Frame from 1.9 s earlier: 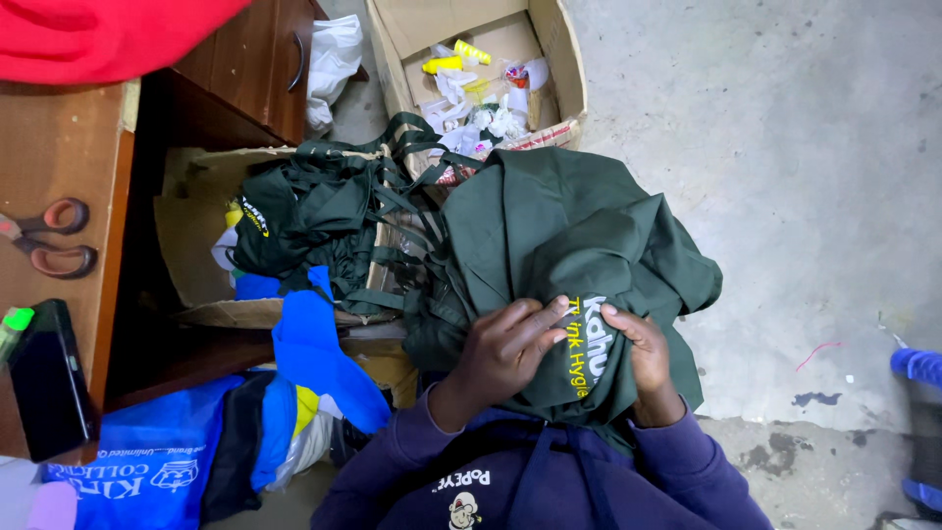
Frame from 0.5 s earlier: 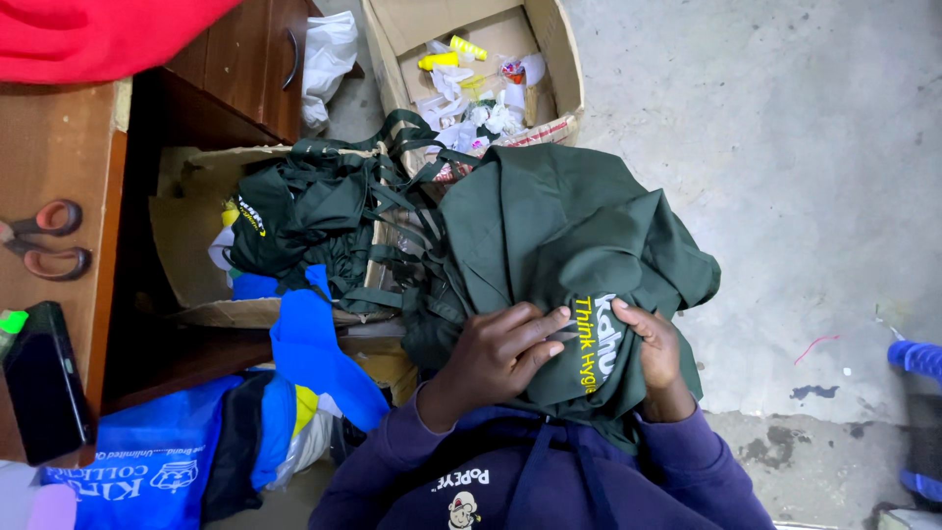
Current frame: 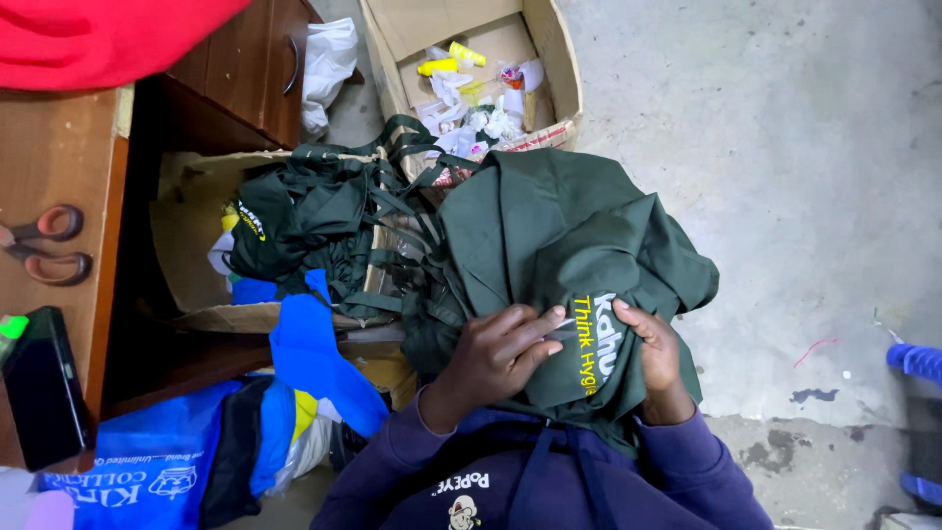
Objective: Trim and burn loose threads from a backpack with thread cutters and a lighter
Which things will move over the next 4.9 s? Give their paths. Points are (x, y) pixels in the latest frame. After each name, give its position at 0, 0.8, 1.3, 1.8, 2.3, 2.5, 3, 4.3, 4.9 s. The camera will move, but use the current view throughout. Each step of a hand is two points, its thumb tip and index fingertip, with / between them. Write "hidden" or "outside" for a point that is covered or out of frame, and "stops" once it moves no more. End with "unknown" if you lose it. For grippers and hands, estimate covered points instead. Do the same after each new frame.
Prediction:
right hand: (635, 310)/(627, 302) (626, 303)/(609, 301) (631, 306)/(618, 303) (634, 304)/(620, 303) (633, 306)/(620, 300) (625, 306)/(616, 294) (622, 308)/(618, 297) (616, 312)/(611, 295) (599, 312)/(594, 289)

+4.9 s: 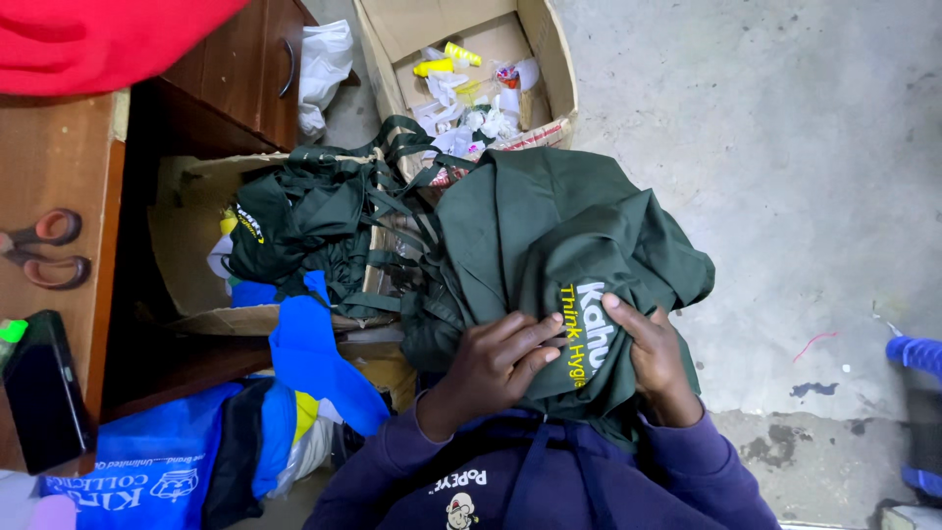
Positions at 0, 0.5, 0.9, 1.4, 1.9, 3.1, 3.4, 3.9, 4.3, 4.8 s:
small pink thread cutters: (552, 342) (558, 344) (559, 340) (551, 332) (544, 326) (551, 324) (551, 324) (505, 313) (470, 293) (482, 291)
left hand: (559, 350)/(570, 319) (557, 349)/(569, 327) (560, 346)/(568, 323) (570, 445)/(598, 443) (559, 344)/(557, 294) (553, 332)/(557, 297) (552, 332)/(557, 302) (550, 319)/(536, 290) (511, 283)/(516, 277) (524, 273)/(523, 289)
right hand: (594, 307)/(589, 285) (574, 307)/(577, 287) (575, 309)/(575, 290) (584, 301)/(577, 280) (610, 277)/(598, 263) (607, 285)/(592, 268) (608, 286)/(596, 269) (591, 305)/(583, 278) (657, 301)/(676, 264) (604, 307)/(606, 260)

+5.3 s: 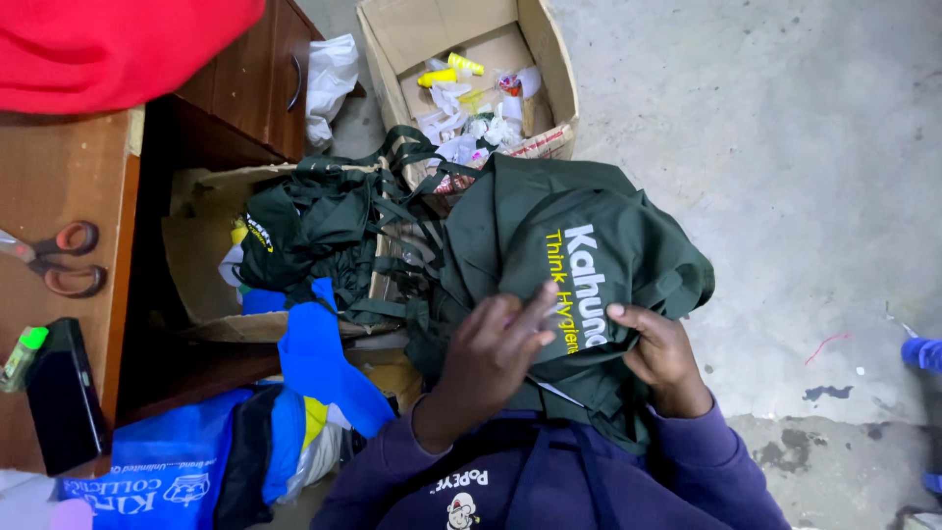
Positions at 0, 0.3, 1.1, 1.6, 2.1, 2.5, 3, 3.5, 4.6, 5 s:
small pink thread cutters: (543, 324) (537, 327) (548, 332) (544, 330) (547, 339) (547, 333) (547, 338) (549, 339) (540, 333) (538, 343)
left hand: (547, 331)/(551, 285) (550, 340)/(557, 304) (551, 339)/(559, 305) (549, 334)/(556, 305) (550, 348)/(555, 315) (550, 343)/(555, 313) (549, 346)/(554, 315) (551, 347)/(560, 317) (550, 343)/(562, 324) (556, 359)/(559, 330)
right hand: (613, 318)/(601, 285) (620, 306)/(599, 284) (617, 305)/(588, 290) (617, 304)/(588, 290) (623, 303)/(598, 286) (623, 324)/(592, 313) (594, 331)/(587, 308) (585, 324)/(578, 299) (579, 334)/(581, 298) (587, 326)/(594, 292)

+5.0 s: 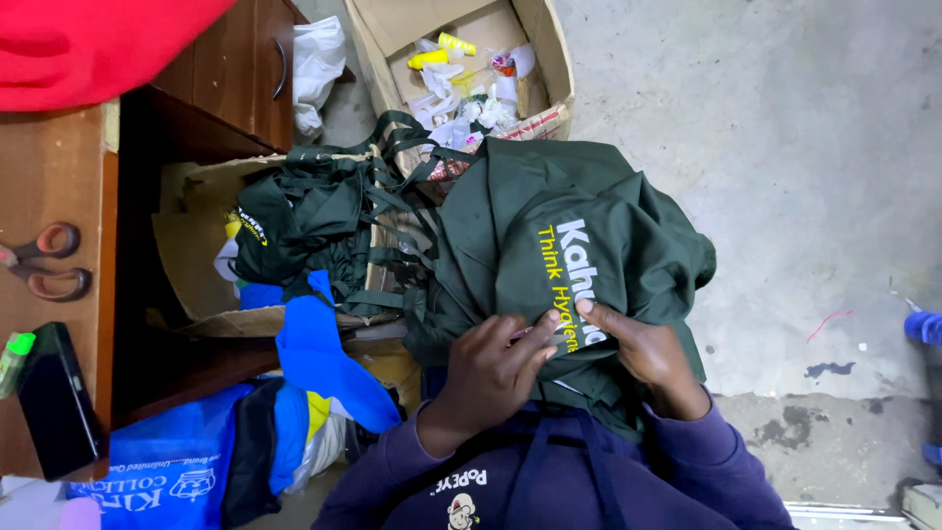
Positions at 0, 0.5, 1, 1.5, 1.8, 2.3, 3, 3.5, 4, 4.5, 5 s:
small pink thread cutters: (536, 334) (537, 333) (542, 335) (545, 331) (547, 341) stops
right hand: (586, 314)/(592, 279) (585, 306)/(590, 276) (582, 316)/(587, 294) (597, 312)/(599, 284) (590, 305)/(596, 270) (576, 304)/(583, 271) (562, 321)/(575, 284) (566, 319)/(579, 274) (564, 311)/(571, 277) (571, 295)/(581, 263) (568, 296)/(582, 257)

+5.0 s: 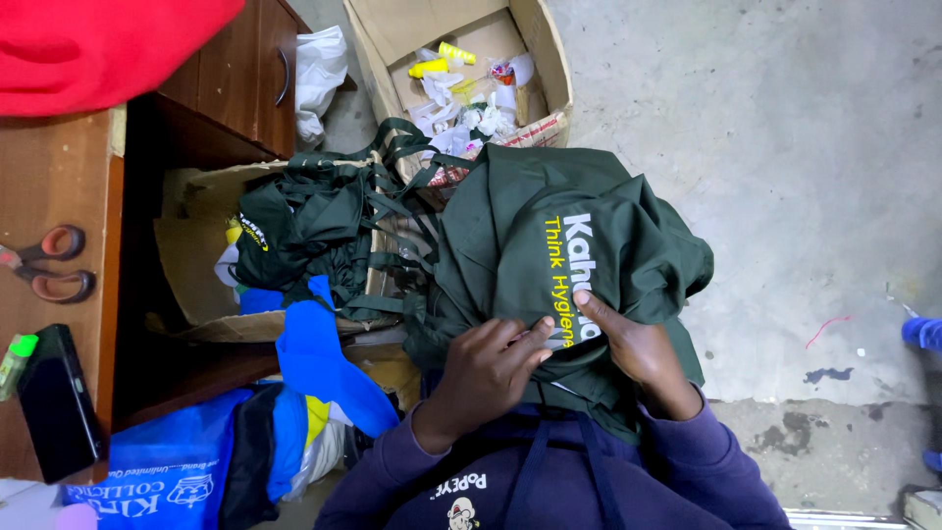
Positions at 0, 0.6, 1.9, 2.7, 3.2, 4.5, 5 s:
small pink thread cutters: (548, 343) (548, 341) (549, 340) (546, 334) (539, 335) (540, 332) (523, 304)
left hand: (551, 352)/(553, 328) (543, 345)/(549, 335) (549, 346)/(557, 328) (551, 347)/(548, 323) (542, 344)/(541, 327) (546, 336)/(550, 320) (534, 306)/(533, 272)
right hand: (570, 297)/(583, 259) (554, 311)/(568, 274) (556, 309)/(568, 279) (582, 274)/(592, 245) (559, 299)/(571, 271) (564, 302)/(573, 274) (581, 283)/(587, 322)

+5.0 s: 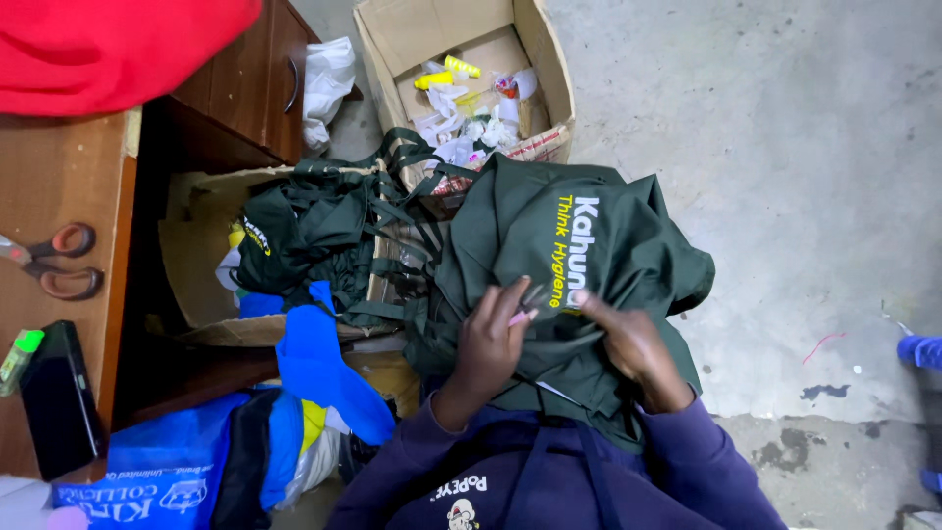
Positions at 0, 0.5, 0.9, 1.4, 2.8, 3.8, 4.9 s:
small pink thread cutters: (523, 311) (509, 293) (552, 331) (549, 329) (542, 325) (534, 329) (533, 326)
left hand: (533, 312)/(533, 280) (530, 303)/(506, 259) (547, 344)/(544, 312) (548, 341)/(546, 309) (541, 332)/(544, 305) (542, 340)/(546, 307) (533, 341)/(540, 304)
right hand: (580, 291)/(586, 330) (599, 313)/(587, 302) (596, 295)/(586, 291) (594, 294)/(583, 278) (587, 312)/(578, 299) (594, 344)/(592, 319) (596, 328)/(590, 312)

